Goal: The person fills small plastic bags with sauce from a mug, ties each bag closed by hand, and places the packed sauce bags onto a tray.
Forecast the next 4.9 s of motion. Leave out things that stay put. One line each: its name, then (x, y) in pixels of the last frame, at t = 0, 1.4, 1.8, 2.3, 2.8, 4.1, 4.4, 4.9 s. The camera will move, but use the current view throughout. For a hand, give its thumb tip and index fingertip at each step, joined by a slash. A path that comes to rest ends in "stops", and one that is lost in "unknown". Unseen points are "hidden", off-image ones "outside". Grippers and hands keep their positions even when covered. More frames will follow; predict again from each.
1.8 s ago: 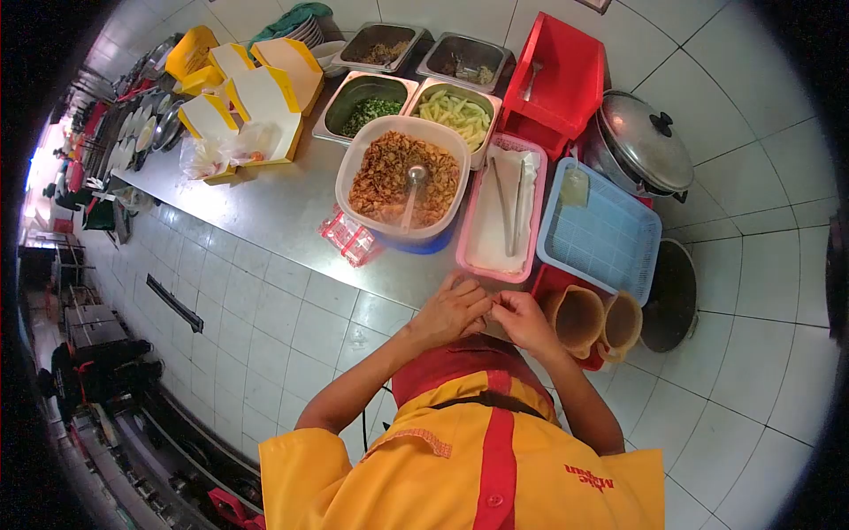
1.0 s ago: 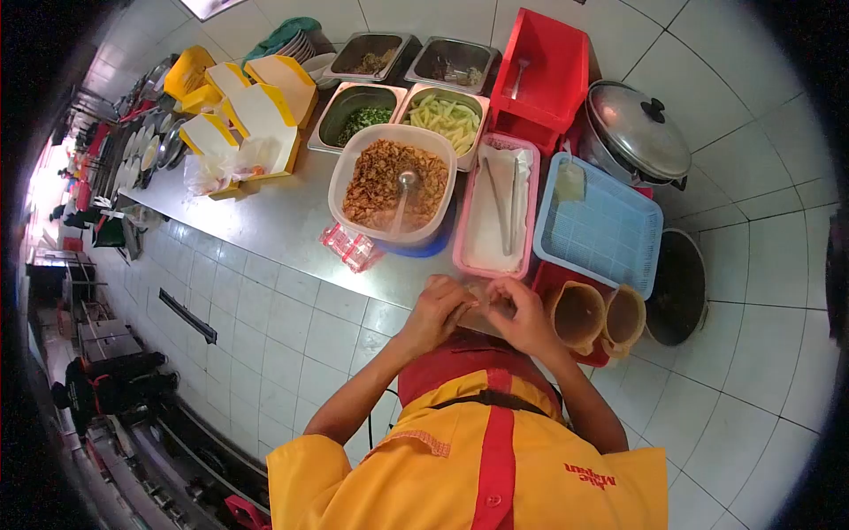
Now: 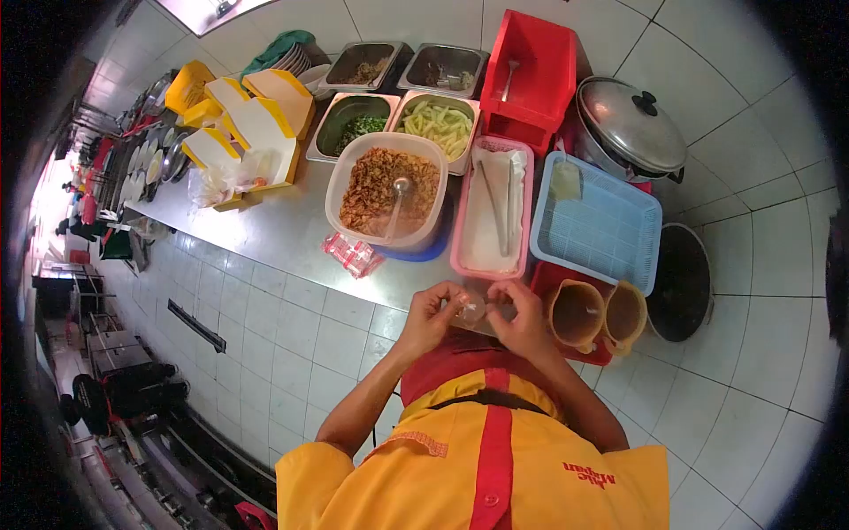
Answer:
small clear bag of sauce: (471, 309) (521, 266) (533, 235) (549, 227) (544, 274) (796, 257) (528, 91) (510, 359)
left hand: (466, 297)/(466, 300) (531, 266)/(542, 244) (531, 232)/(541, 205) (540, 236)/(545, 204) (545, 231)/(570, 199) unknown
right hand: (490, 303)/(494, 294) (542, 247)/(552, 243) (567, 218)/(578, 211) (576, 214)/(589, 202) (592, 227)/(599, 205) (747, 165)/(715, 97) (590, 143)/(579, 137) (569, 333)/(557, 315)

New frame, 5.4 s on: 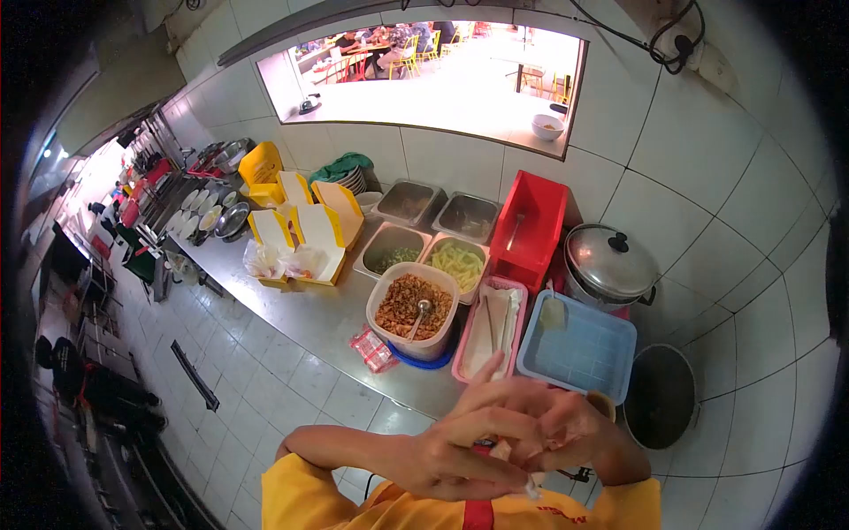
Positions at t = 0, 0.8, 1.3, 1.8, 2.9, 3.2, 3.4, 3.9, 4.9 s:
small clear bag of sauce: (511, 461) (471, 443) (437, 414) (444, 405) (436, 422) (449, 418) (449, 419) (451, 416) (457, 416)
left hand: (517, 484)/(524, 484) (480, 461)/(487, 450) (450, 409)/(452, 401) (430, 414)/(432, 408) (441, 417)/(444, 413) (446, 415)/(451, 406) (445, 423)/(455, 410) (463, 421)/(463, 409) (465, 415)/(467, 392)
right hand: (519, 470)/(512, 458) (485, 453)/(478, 439) (453, 412)/(454, 401) (439, 413)/(441, 397) (455, 425)/(450, 418) (456, 415)/(458, 414) (458, 413)/(464, 416) (463, 408)/(468, 411) (460, 400)/(470, 409)

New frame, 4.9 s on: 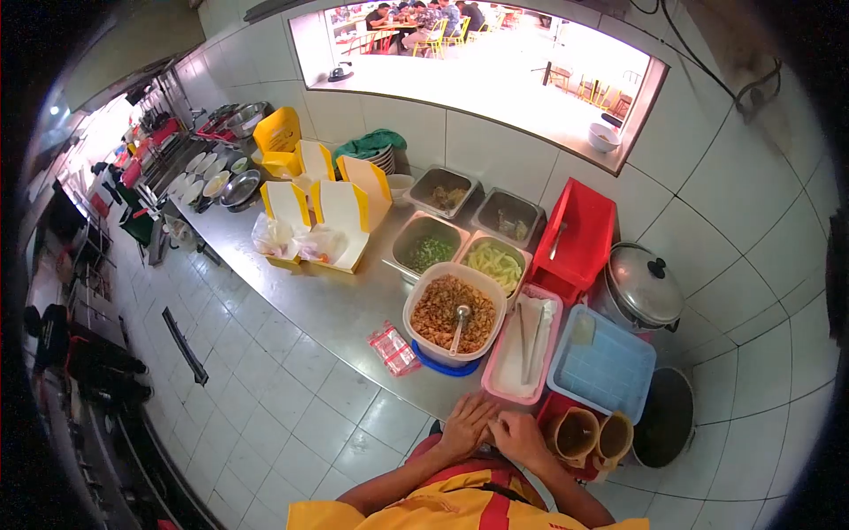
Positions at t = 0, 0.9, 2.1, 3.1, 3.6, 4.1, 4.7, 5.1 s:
small clear bag of sauce: (488, 432) (568, 401) (580, 337) stops
red and white pack of plastic bags: (393, 350) (393, 350) (399, 355) (422, 403) (433, 399) (445, 393) stops
small clear plastic bag: hidden hidden hidden hidden hidden (477, 420) (529, 426) (601, 385)
empty clear plastic bag: hidden hidden hidden hidden hidden hidden (511, 438) (511, 421)
left hand: (492, 429)/(497, 406) (496, 428)/(496, 395) (409, 379)/(406, 369) (396, 384)/(413, 373) (406, 390)/(407, 382) (463, 413)/(465, 387) (501, 419)/(505, 417) (497, 421)/(491, 399)
right hand: (497, 417)/(505, 426) (593, 399)/(590, 399) (453, 418)/(453, 411) (448, 427)/(444, 419) (454, 416)/(454, 410) (486, 422)/(484, 415) (556, 392)/(569, 405) (612, 379)/(618, 379)

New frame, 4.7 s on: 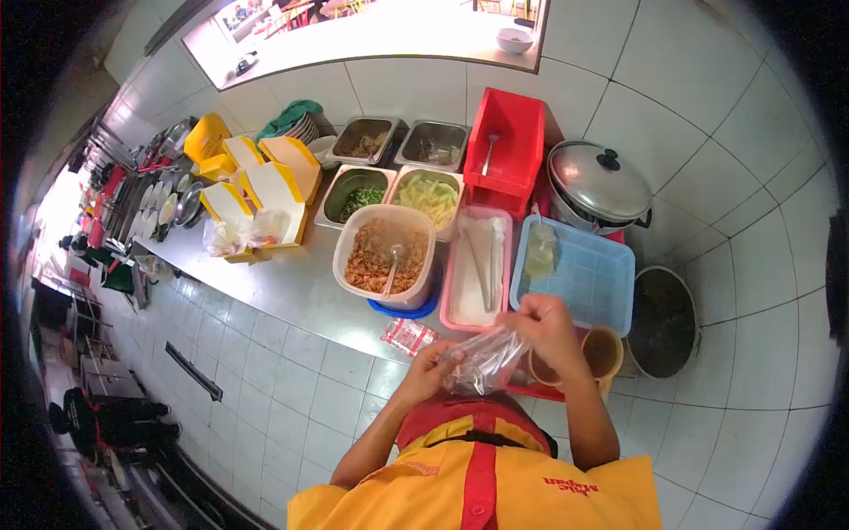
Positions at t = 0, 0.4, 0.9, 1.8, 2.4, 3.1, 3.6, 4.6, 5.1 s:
small clear plastic bag: (488, 358) (556, 300) (484, 355) (497, 369) (514, 368) (498, 351) (533, 361) (556, 376) (554, 372)
empty clear plastic bag: (471, 375) (480, 354) (481, 373) stops
tan plastic sauce mug: (545, 366) (545, 366) (545, 366) (545, 366) (545, 366) (545, 366) (577, 382) (595, 385) (591, 378)
left hand: (461, 355)/(466, 352) (464, 357)/(453, 335) (473, 340)/(477, 348) (476, 359)/(487, 370) (514, 388)/(500, 380) (484, 343)/(487, 346) (530, 348)/(535, 356) (563, 363)/(565, 367) (563, 358)/(563, 357)
right hand: (502, 316)/(522, 328) (567, 290)/(576, 289) (506, 345)/(505, 343) (519, 370)/(511, 373) (524, 373)/(538, 362) (562, 385)/(563, 382) (602, 408)/(603, 408) (621, 409)/(623, 408) (617, 404)/(621, 398)

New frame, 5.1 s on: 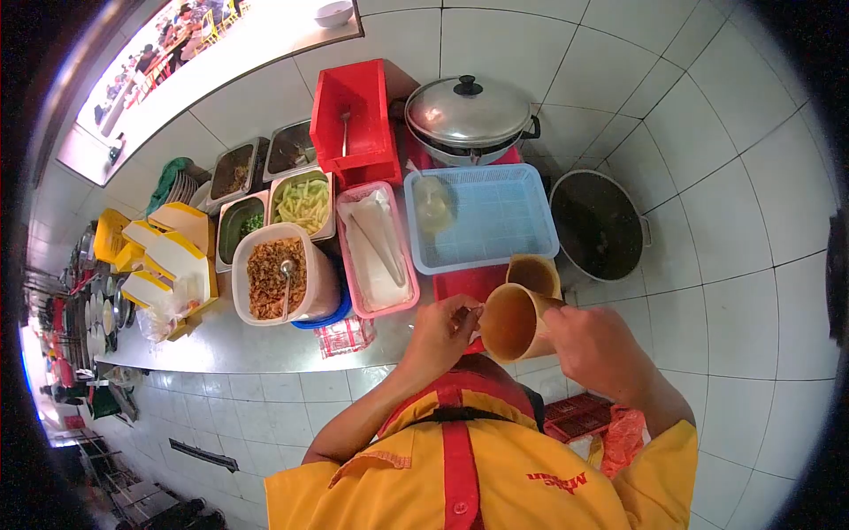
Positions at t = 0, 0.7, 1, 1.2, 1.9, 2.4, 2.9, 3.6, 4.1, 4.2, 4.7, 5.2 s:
small clear plastic bag: (475, 327) (472, 330) (474, 329) (475, 329) (450, 280) (425, 306) (396, 334) (401, 325) (403, 328) (401, 330) (386, 314) (422, 254)
tan plastic sauce mug: (513, 322) (515, 319) (518, 318) (519, 317) (484, 318) (476, 301) stops
left hand: (478, 310)/(479, 308) (480, 302)/(483, 305) (485, 299)/(487, 303) (486, 300)/(485, 306) (446, 264)/(451, 264) (417, 291)/(414, 294) (380, 334)/(376, 328) (398, 338)/(392, 310) (393, 330)/(396, 314) (390, 331)/(392, 316) (419, 342)/(414, 276) (430, 248)/(439, 234)
right hand: (555, 339)/(558, 330) (559, 335)/(559, 322) (564, 335)/(562, 321) (563, 333)/(562, 320) (516, 345)/(520, 342) (431, 314)/(442, 290) (404, 325)/(402, 319) (417, 319)/(420, 313) (410, 319)/(411, 307) (405, 323)/(404, 311) (388, 313)/(377, 299) (441, 223)/(446, 224)

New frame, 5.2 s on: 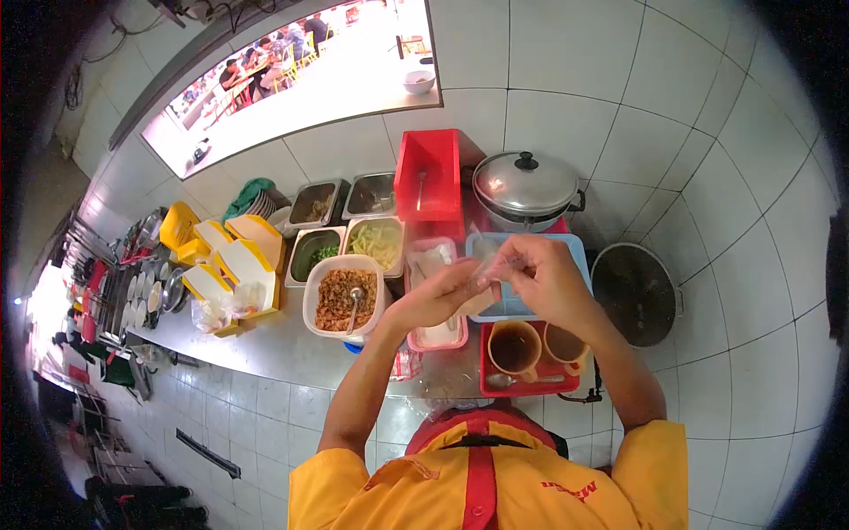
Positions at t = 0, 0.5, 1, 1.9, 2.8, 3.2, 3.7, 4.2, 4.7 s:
small clear plastic bag: (480, 289) (477, 295) (468, 285) (428, 354) (438, 376) (444, 390) (437, 381) (436, 408) (432, 409)
left hand: (486, 286)/(494, 278) (483, 287)/(495, 260) (469, 281)/(474, 276) (434, 343)/(432, 343) (509, 479)/(516, 469) (458, 408)/(459, 373) (430, 376)/(424, 369) (439, 388)/(443, 382) (437, 409)/(429, 402)
right hand: (498, 264)/(502, 266) (502, 286)/(489, 254) (536, 292)/(529, 277) (446, 347)/(430, 322) (440, 370)/(442, 353) (449, 374)/(453, 356) (453, 358)/(448, 352) (444, 380)/(444, 379) (437, 391)/(447, 383)

